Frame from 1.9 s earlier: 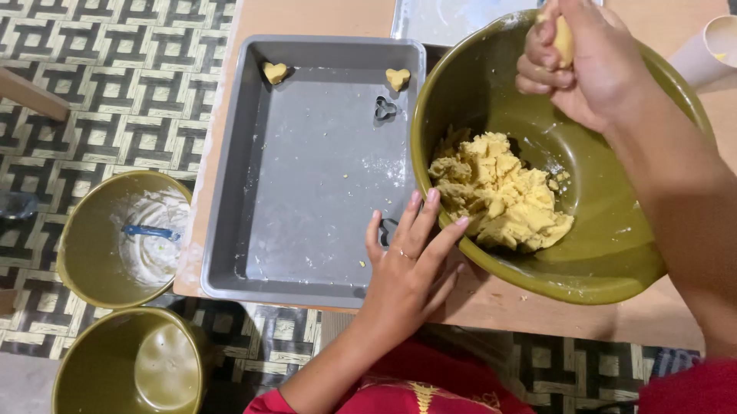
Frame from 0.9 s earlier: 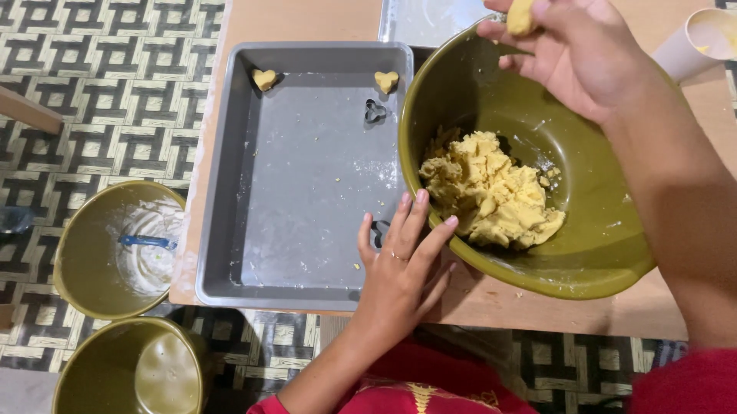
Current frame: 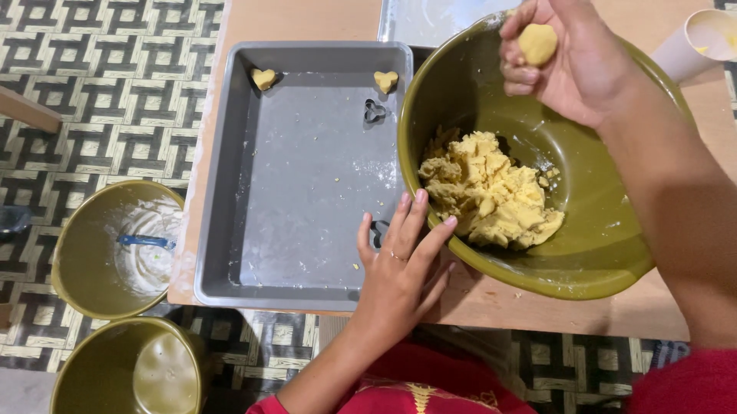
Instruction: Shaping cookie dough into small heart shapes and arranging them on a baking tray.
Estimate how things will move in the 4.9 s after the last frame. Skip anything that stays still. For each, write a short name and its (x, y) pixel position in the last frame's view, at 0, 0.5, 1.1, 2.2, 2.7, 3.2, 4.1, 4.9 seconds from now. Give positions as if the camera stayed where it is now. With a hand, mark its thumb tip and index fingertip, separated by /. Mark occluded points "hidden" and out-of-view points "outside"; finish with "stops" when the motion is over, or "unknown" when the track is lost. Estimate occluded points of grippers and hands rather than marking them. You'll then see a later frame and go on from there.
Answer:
small yellow cookie dough piece: (537, 44) (547, 36) (501, 39) (498, 63) (504, 53) (495, 61) (504, 67) (524, 65)
left hand: (450, 259)/(451, 222) (450, 258)/(451, 221) (450, 259)/(452, 222) (450, 260)/(451, 223) (450, 259)/(451, 222) (449, 259)/(452, 222) (449, 260)/(450, 222) (389, 261)/(367, 231)
right hand: outside/(512, 36) outside/(526, 42) (492, 33)/(488, 21) (504, 9)/(464, 69) (472, 73)/(468, 65) (485, 70)/(466, 56) (475, 60)/(474, 55) (571, 80)/(542, 28)

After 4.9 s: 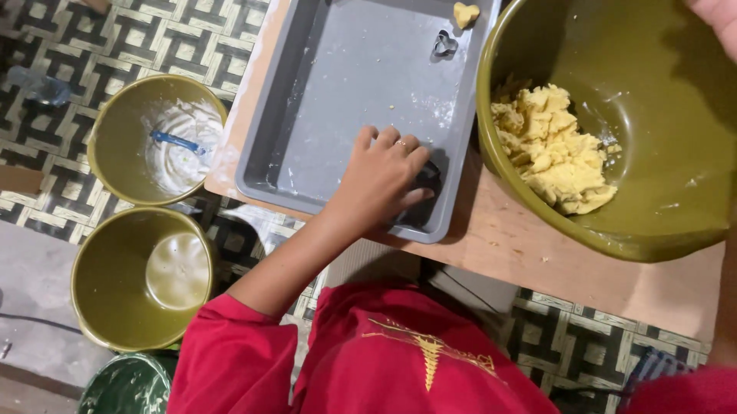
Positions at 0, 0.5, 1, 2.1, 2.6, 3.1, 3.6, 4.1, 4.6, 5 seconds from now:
heart-shaped metal cookie cutter: (427, 175) (513, 104) outside outside outside outside outside outside stops
left hand: (429, 195)/(417, 159) (419, 165)/(422, 142) outside outside outside outside outside outside outside outside
right hand: (672, 45)/outside outside outside outside outside outside outside outside outside outside

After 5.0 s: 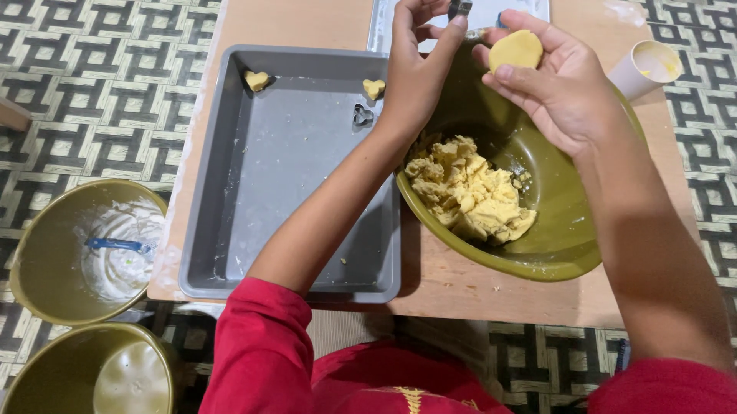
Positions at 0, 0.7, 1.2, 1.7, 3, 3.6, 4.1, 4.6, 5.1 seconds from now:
small yellow cookie dough piece: (515, 54) (527, 58) (514, 59) (517, 60) (515, 54) (512, 46) (508, 37) (513, 33) (506, 38)
heart-shaped metal cookie cutter: (459, 8) (489, 31) (504, 59) (508, 60) (505, 54) (507, 45) (508, 37) (513, 33) (505, 38)
left hand: (456, 23)/(442, 0) (497, 48)/(479, 15) (505, 84)/(516, 34) (510, 86)/(516, 32) (509, 65)/(508, 36) (498, 64)/(511, 15) (501, 55)/(490, 14) (504, 54)/(494, 10) (502, 61)/(494, 12)
right hand: (499, 74)/(505, 19) (536, 32)/(520, 20) (555, 15)/(506, 18) (552, 14)/(499, 15) (562, 22)/(500, 14) (557, 24)/(509, 5) (569, 18)/outside (575, 19)/outside (524, 35)/(505, 4)

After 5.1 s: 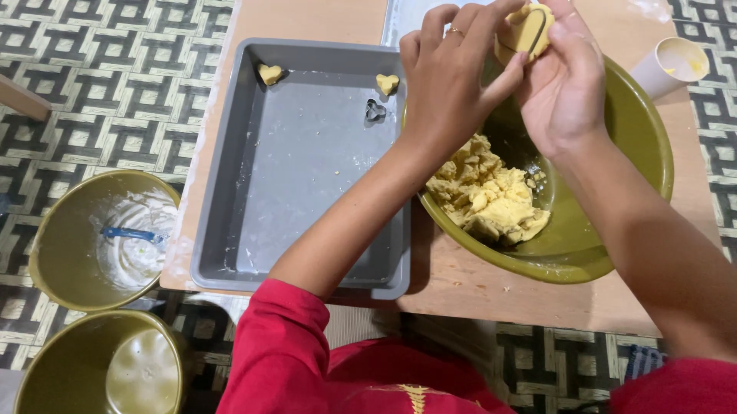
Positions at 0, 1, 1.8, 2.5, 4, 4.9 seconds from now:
small yellow cookie dough piece: (526, 32) (524, 43) (518, 43) (525, 46) (501, 33) (533, 50)
heart-shaped metal cookie cutter: (525, 32) (521, 43) (512, 44) (521, 45) (498, 35) (531, 50)
left hand: (521, 56)/(515, 5) (535, 65)/(516, 2) (505, 73)/(514, 7) (510, 68)/(525, 16) (513, 62)/(480, 31) (522, 80)/(525, 28)
right hand: (546, 29)/outside (541, 30)/outside (539, 35)/(566, 2) (550, 29)/outside (540, 50)/(523, 53) (553, 40)/(546, 37)

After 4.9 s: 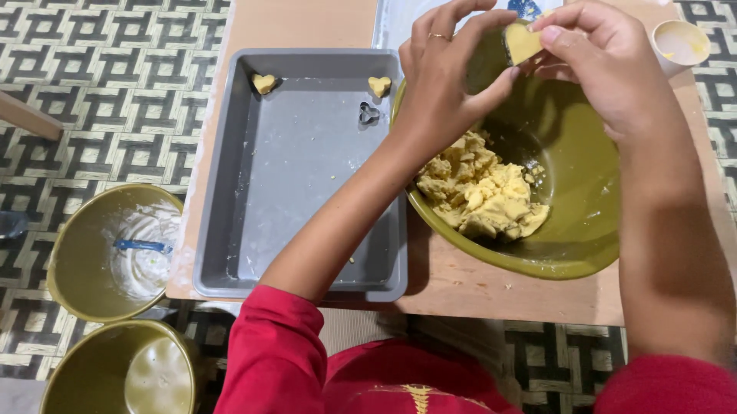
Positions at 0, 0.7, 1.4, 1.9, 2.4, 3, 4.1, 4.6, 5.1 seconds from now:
small yellow cookie dough piece: (523, 43) (509, 52) (485, 60) (267, 43) (273, 81) (283, 82) stops
heart-shaped metal cookie cutter: (521, 43) (517, 50) (343, 123) (222, 175) (228, 186) (233, 188) (233, 187) (273, 176) (366, 228)
left hand: (513, 73)/(512, 21) (514, 75)/(513, 26) (369, 38)/outside (233, 193)/(209, 170) (236, 205)/(215, 181) (241, 205)/(218, 181) (242, 205)/(218, 180) (280, 197)/(259, 168) (364, 241)/(356, 210)
right hand: (543, 30)/(536, 28) (515, 47)/(504, 33) (492, 55)/(484, 51) (263, 45)/(268, 50) (283, 78)/(279, 81) (297, 73)/(295, 73) (300, 84)/(296, 69) unknown

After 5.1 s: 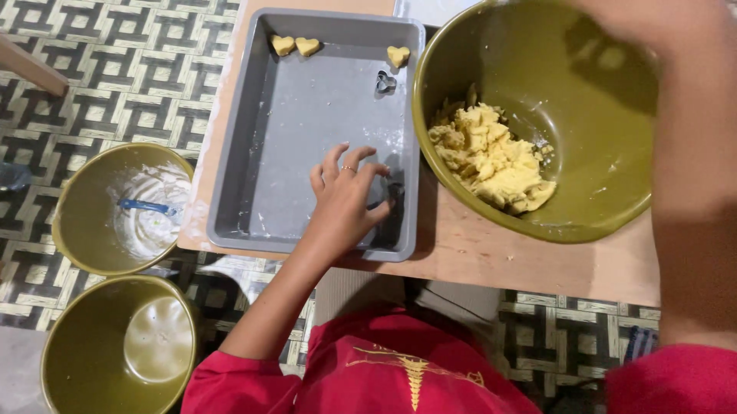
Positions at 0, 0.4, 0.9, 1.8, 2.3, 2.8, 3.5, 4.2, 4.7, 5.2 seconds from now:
crumbly lump of yellow dough: hidden hidden hidden (478, 106) (504, 86) (506, 100) (514, 104) (535, 143) (534, 121) (512, 122)
left hand: (386, 204)/(382, 172) (388, 213)/(377, 176) (430, 203)/(436, 140) (433, 200)/(438, 144) (433, 202)/(437, 144) (433, 202)/(438, 144) (430, 205)/(438, 145) (434, 201)/(438, 144) stops
right hand: (524, 3)/(557, 18) (477, 92)/(480, 88) (467, 128)/(462, 116) (482, 120)/(474, 100) (501, 93)/(502, 86) (520, 105)/(514, 95) (527, 116)/(522, 106) (550, 152)/(540, 137) (527, 137)/(529, 116) (520, 136)/(511, 122)

